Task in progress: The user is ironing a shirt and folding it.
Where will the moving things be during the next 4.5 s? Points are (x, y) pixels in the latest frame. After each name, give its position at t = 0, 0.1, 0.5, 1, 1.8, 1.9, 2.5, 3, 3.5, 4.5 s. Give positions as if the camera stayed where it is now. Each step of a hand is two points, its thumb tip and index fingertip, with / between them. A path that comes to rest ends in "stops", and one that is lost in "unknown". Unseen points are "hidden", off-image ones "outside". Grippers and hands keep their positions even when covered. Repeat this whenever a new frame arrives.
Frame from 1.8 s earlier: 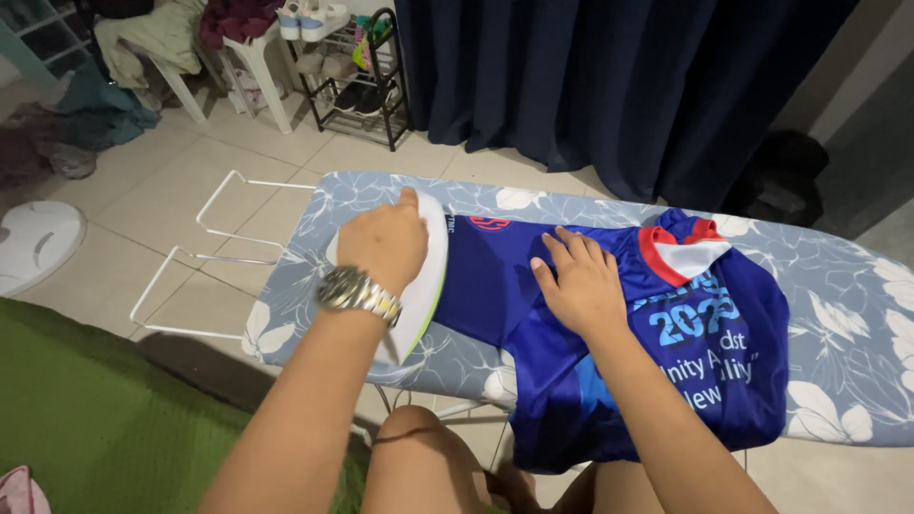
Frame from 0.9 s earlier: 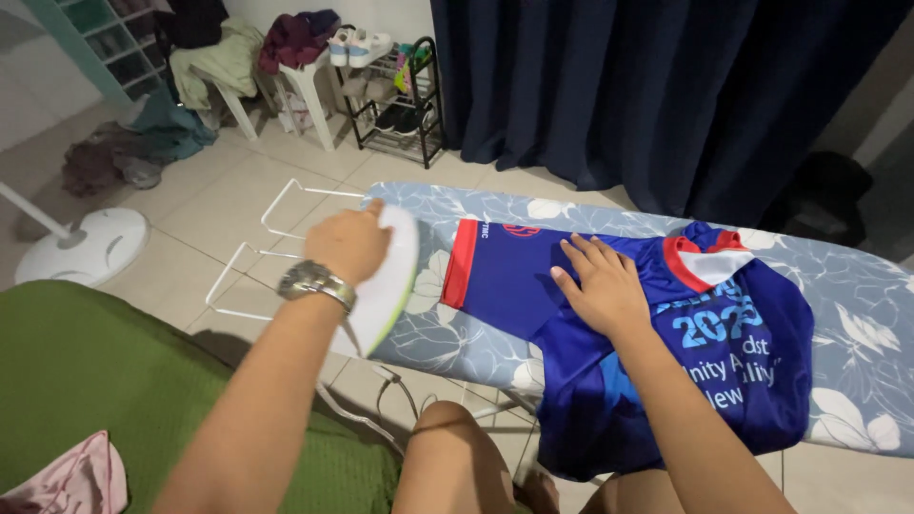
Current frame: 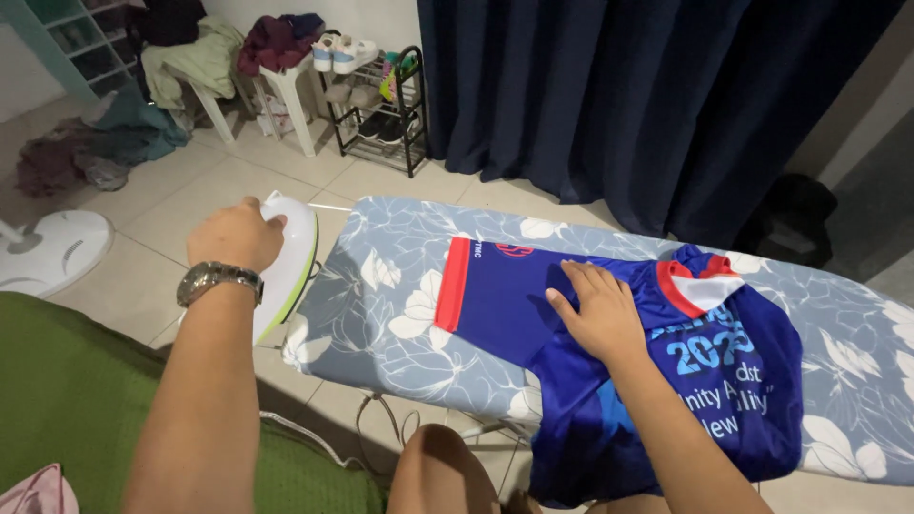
white and green clothes iron: (271, 268) (276, 273) (289, 277) (253, 271) stops
blue printed T-shirt with red trim: (660, 371) (660, 371) (660, 371) (660, 371) (611, 384) (599, 387) (593, 326) (566, 361) (559, 366) (572, 354)
left hand: (281, 219)/(256, 217) (283, 223)/(259, 220) (295, 238)/(270, 227) (470, 320)/(444, 328) (525, 324)/(503, 327) (493, 310)/(475, 300) (418, 155)/(370, 107) (413, 285)/(377, 271) (395, 299)/(391, 309) (534, 325)/(519, 295)
right hand: (549, 295)/(566, 262) (549, 294)/(565, 262) (548, 296)/(564, 263) (575, 290)/(578, 270) (784, 357)/(753, 354) (828, 350)/(777, 338) outside (774, 338)/(779, 352) (805, 364)/(781, 364) (659, 365)/(665, 328)

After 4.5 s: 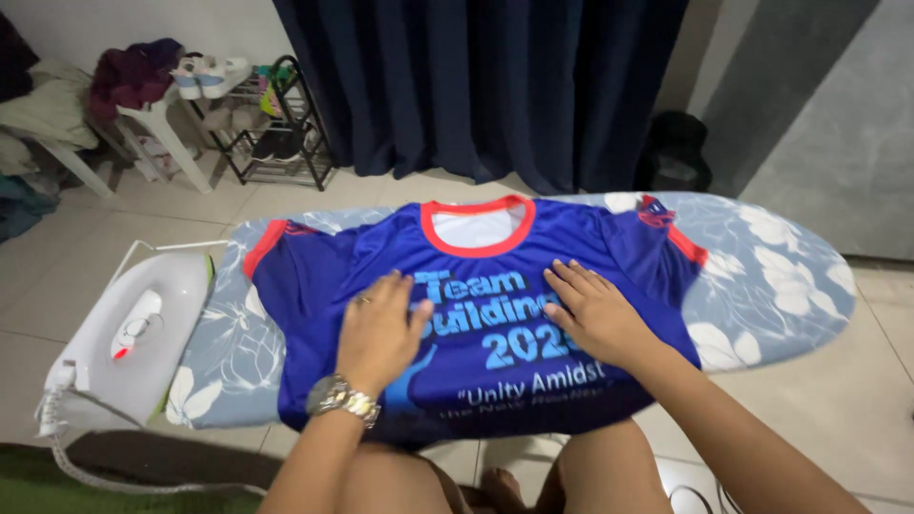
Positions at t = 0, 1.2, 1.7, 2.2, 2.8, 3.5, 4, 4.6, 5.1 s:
blue printed T-shirt with red trim: (483, 321) (487, 314) (481, 315) (479, 326) (469, 318) (468, 312) (466, 318) (478, 320) (479, 296)
left hand: (424, 306)/(407, 281) (467, 215)/(466, 209) (445, 176)/(441, 180) (462, 172)/(458, 133) (560, 235)/(556, 215) (555, 235)/(551, 217) (558, 230)/(554, 214) (559, 236)/(565, 205) (345, 195)/(348, 187)
right hand: (551, 309)/(550, 275) (561, 214)/(571, 206) (558, 215)/(568, 207) (557, 214)/(571, 203) (634, 234)/(653, 221) (541, 209)/(541, 191) (540, 196)/(541, 194) (583, 218)/(594, 200) (453, 225)/(439, 216)

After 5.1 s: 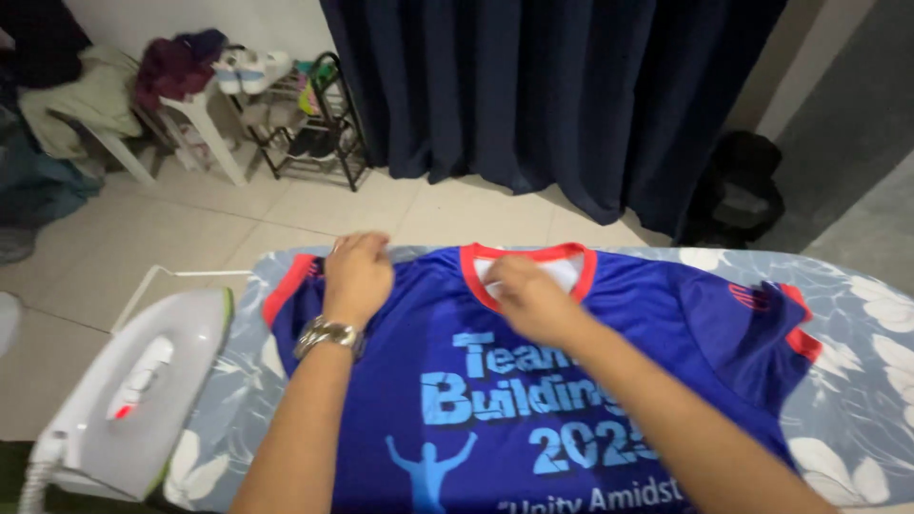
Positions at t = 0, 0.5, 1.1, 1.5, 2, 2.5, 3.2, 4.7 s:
white and green clothes iron: (140, 388) (140, 388) (140, 388) (140, 388) (140, 388) (140, 388) (147, 364) (420, 337)
blue printed T-shirt with red trim: (528, 385) (535, 392) (538, 386) (540, 392) (536, 380) (550, 397) stops
left hand: (382, 251)/(386, 240) (380, 283)/(366, 276) (372, 271)/(363, 265) (405, 289)/(404, 270) (421, 305)/(408, 270) (184, 333)/(147, 310) (140, 355)/(116, 344) (439, 269)/(421, 268)
right hand: (503, 298)/(488, 286) (424, 294)/(422, 286) (416, 271)/(418, 258) (428, 274)/(424, 265) (437, 287)/(426, 254) (388, 366)/(393, 321) (558, 339)/(562, 298) (598, 352)/(605, 313)

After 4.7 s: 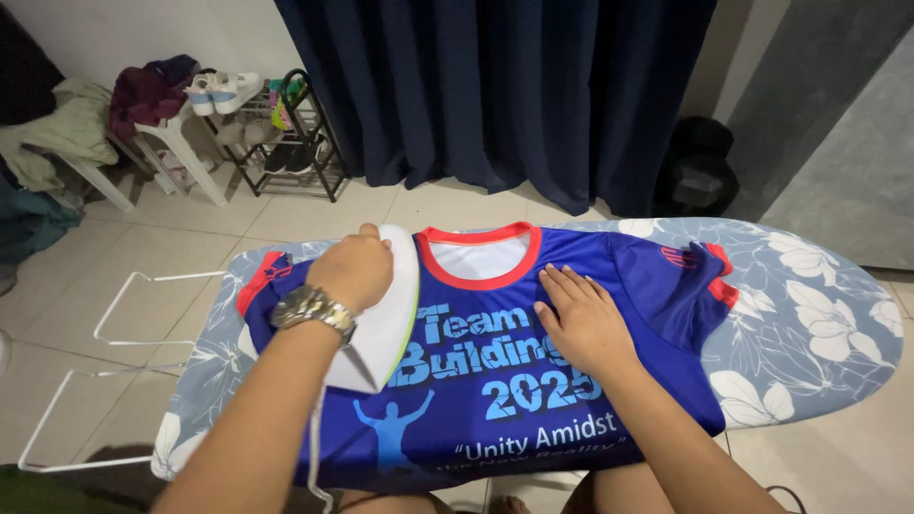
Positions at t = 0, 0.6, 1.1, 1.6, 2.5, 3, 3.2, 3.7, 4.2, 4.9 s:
white and green clothes iron: (371, 307) (378, 299) (336, 372) (371, 305) (370, 337) (377, 340) (391, 295) (384, 415) (433, 332) (441, 365)
left hand: (383, 241)/(368, 243) (386, 232)/(371, 235) (347, 299)/(326, 306) (361, 240)/(349, 239) (371, 264)/(357, 272) (391, 273)/(371, 276) (384, 231)/(379, 233) (402, 344)/(384, 346) (457, 276)/(435, 270) (468, 309)/(446, 309)

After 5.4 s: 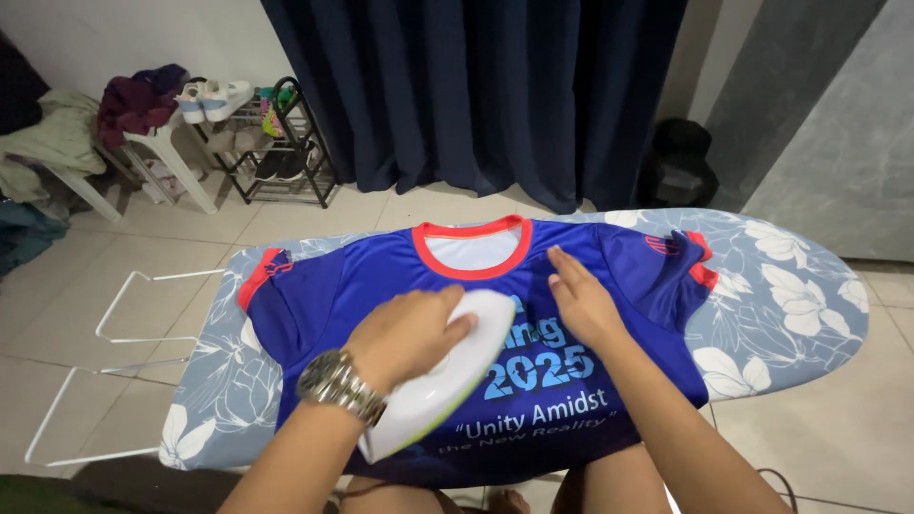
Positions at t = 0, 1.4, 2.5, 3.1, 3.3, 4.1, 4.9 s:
white and green clothes iron: (436, 368) (582, 348) (554, 365) (612, 352) (591, 360) (594, 326) (607, 359)
blue printed T-shirt with red trim: (493, 346) (471, 352) (473, 350) (476, 343) (480, 351) (478, 343) (474, 347)
left hand: (469, 317)/(452, 309) (640, 332)/(625, 301) (605, 344)/(587, 319) (670, 335)/(654, 309) (646, 342)/(630, 315) (638, 298)/(611, 290) (663, 342)/(642, 319)
right hand: (553, 280)/(549, 254) (699, 392)/(682, 399) (686, 285)/(712, 278) (747, 299)/(769, 284) (690, 294)/(687, 279) stops

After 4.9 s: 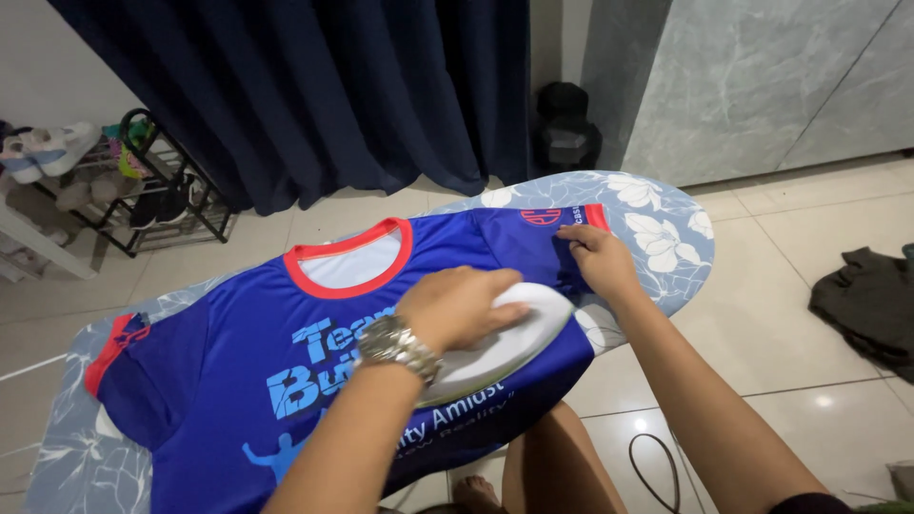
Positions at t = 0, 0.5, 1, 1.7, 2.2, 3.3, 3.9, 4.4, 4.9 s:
white and green clothes iron: (486, 340) (484, 359) (500, 361) (428, 319) (445, 251) (378, 295) (400, 281) (417, 257) (391, 318)
left hand: (528, 310)/(513, 290) (528, 341)/(508, 328) (545, 344)/(530, 323) (450, 270)/(430, 268) (461, 197)/(441, 205) (394, 236)/(372, 241) (408, 220)/(388, 229) (425, 198)/(408, 204) (406, 258)/(386, 261)
right hand: (572, 246)/(560, 232) (570, 243)/(561, 229) (569, 246)/(564, 231) (498, 216)/(507, 195) (502, 205)/(516, 200) (504, 209)/(519, 209) stops

